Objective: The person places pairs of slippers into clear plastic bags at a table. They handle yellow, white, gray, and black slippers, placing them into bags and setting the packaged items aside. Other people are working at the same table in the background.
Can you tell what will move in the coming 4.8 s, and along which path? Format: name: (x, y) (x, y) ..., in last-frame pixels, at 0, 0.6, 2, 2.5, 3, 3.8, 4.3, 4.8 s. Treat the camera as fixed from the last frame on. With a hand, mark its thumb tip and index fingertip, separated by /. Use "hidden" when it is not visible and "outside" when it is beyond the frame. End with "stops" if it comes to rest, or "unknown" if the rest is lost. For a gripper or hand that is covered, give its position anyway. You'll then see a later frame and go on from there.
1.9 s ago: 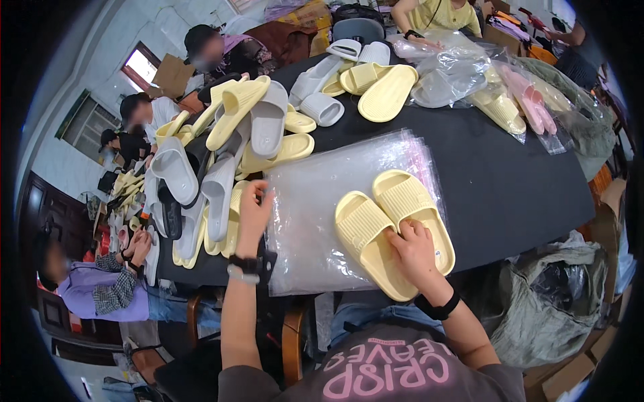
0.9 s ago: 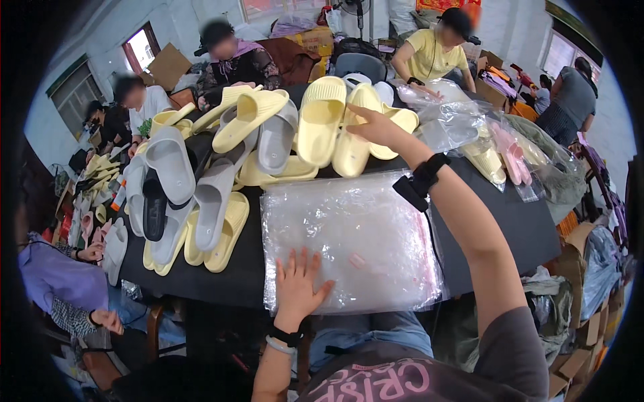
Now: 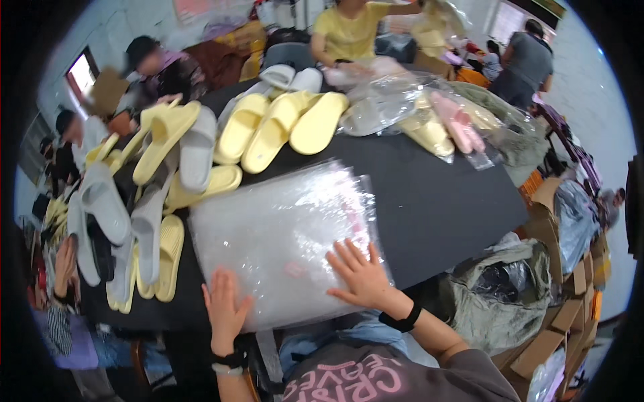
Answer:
pair of light gray slippers: hidden (379, 105) (323, 124) (286, 256) (300, 259) (286, 252) stops
clear plastic bag: hidden (379, 108) (332, 125) (292, 253) (309, 258) (295, 259) (290, 257) (289, 257)
left hand: (246, 298)/(225, 272) (221, 279)/(193, 260) (288, 283)/(268, 256) (281, 293)/(264, 271) (233, 294)/(227, 271) (225, 294)/(216, 281) (218, 308)/(205, 290) (230, 277)/(217, 259)
right hand: (331, 290)/(331, 252) (365, 256)/(377, 223) (391, 116)/(399, 121) (301, 277)/(308, 276) (309, 280)/(312, 277) (386, 273)/(379, 263) (384, 280)/(384, 280) (364, 274)/(343, 269)

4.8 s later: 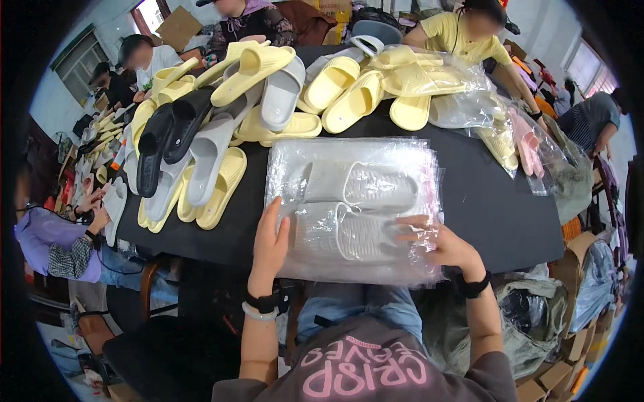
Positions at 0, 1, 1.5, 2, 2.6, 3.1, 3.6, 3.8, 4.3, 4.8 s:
pair of light gray slippers: (352, 209) (376, 220) (410, 224) (411, 210) (448, 177) (350, 75) (352, 80) stops
clear plastic bag: (354, 214) (356, 218) (367, 219) (350, 213) (354, 209) stops
pair of light gray slippers: hidden (529, 121) (529, 121) (529, 121) (529, 121) (529, 121) (529, 121) (529, 121) (529, 121) (502, 175)
clear plastic bag: hidden (529, 129) (529, 129) (529, 129) (529, 129) (529, 129) (529, 129) (529, 129) (529, 129) (489, 179)
left hand: (285, 220)/(278, 199) (303, 221)/(283, 198) (301, 216)/(292, 197) (272, 219)/(272, 205) (313, 231)/(300, 205) (319, 231)/(305, 208) (320, 234)/(306, 209) (316, 234)/(303, 209) (306, 233)/(294, 208) (304, 232)/(292, 207)
right hand: (419, 252)/(402, 240) (392, 234)/(376, 223) (427, 246)/(419, 237) (432, 220)/(426, 217) (478, 191)/(471, 174) (348, 62)/(343, 53) (371, 249)/(367, 211) (383, 253)/(390, 217) (469, 211)/(489, 184) (538, 183)/(534, 184)

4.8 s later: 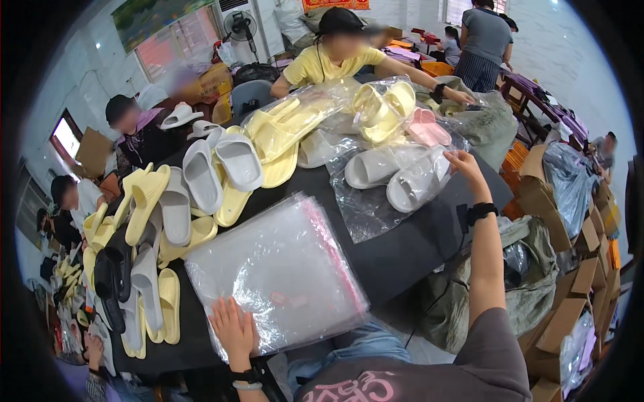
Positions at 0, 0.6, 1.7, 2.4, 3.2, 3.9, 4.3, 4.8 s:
pair of light gray slippers: (399, 173) (405, 176) (259, 290) (243, 301) (230, 306) (248, 290) (343, 241) (267, 245)
clear plastic bag: (389, 184) (394, 177) (279, 292) (267, 298) (263, 297) (265, 288) stops
left hand: (248, 316)/(229, 300) (255, 313)/(235, 297) (249, 316)/(229, 299) (223, 333)/(209, 321) (223, 332)/(210, 315) (234, 321)/(217, 305) (250, 320)/(224, 304) (260, 315)/(235, 298)
right hand: (444, 153)/(443, 155) (480, 106)/(455, 93) (360, 249)/(342, 245) (299, 307)/(292, 275) (288, 298)/(262, 279) (286, 281)/(271, 273) (386, 233)/(376, 220) (301, 211)/(282, 206)

